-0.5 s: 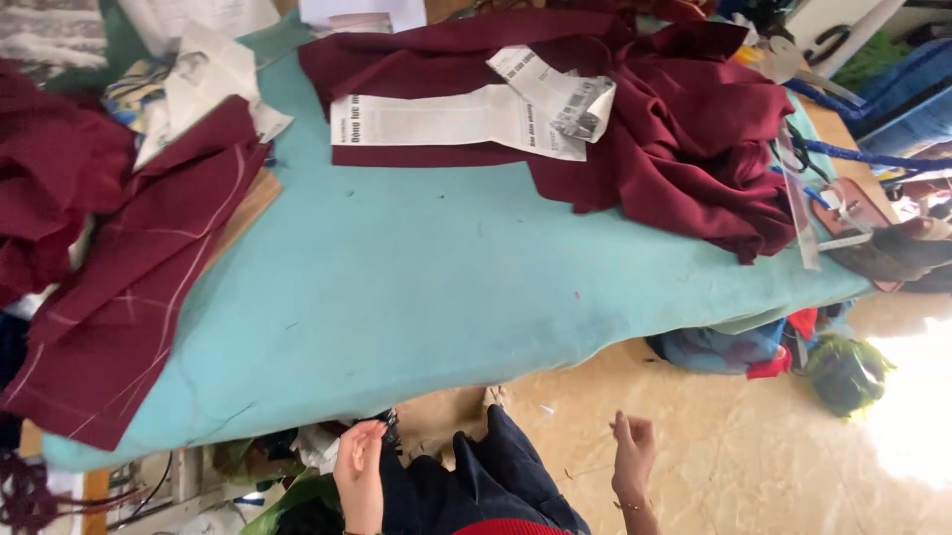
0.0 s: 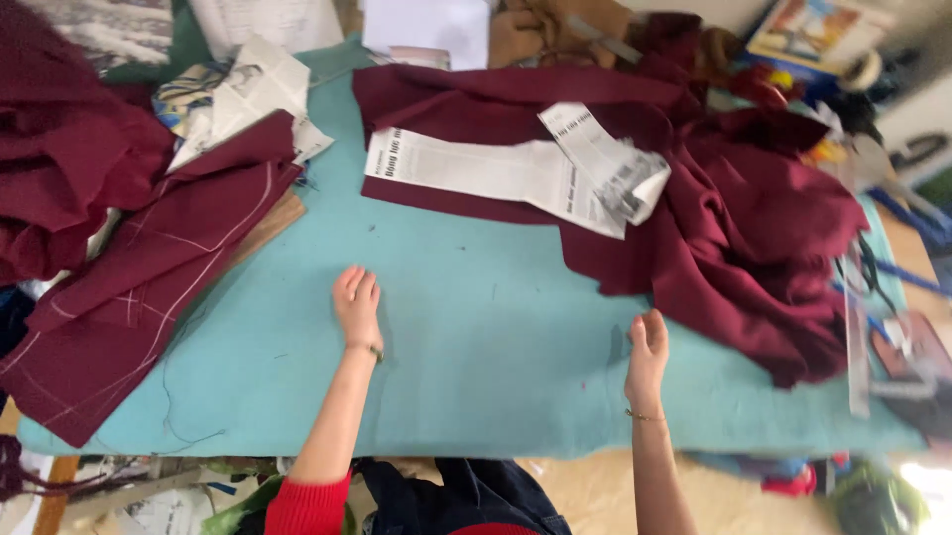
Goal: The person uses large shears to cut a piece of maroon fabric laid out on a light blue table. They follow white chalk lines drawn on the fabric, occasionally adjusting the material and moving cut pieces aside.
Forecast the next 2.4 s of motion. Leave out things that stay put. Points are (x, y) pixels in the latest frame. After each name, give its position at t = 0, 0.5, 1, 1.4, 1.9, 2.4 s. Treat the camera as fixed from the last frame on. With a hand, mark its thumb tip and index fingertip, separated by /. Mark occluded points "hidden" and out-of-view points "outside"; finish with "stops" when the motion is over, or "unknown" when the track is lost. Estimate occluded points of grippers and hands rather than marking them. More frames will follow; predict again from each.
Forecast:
large maroon fabric: (677, 193) (671, 178) (667, 191) (662, 208) (637, 289) (638, 297)
long newspaper pattern piece: (498, 171) (498, 171) (499, 175) (480, 181) (452, 269) (447, 282)
short newspaper pattern piece with photo: (607, 160) (607, 160) (599, 173) (586, 182) (543, 290) (538, 311)
left hand: (372, 274)/(355, 270) (383, 183)/(386, 197) (387, 187)/(381, 199) (352, 214)/(341, 230) (307, 337)/(303, 351) (317, 274)/(305, 261)
right hand: (637, 320)/(654, 313) (696, 240)/(678, 259) (730, 238)/(725, 253) (765, 272)/(761, 274) (705, 431)/(723, 440) (677, 403)/(678, 419)

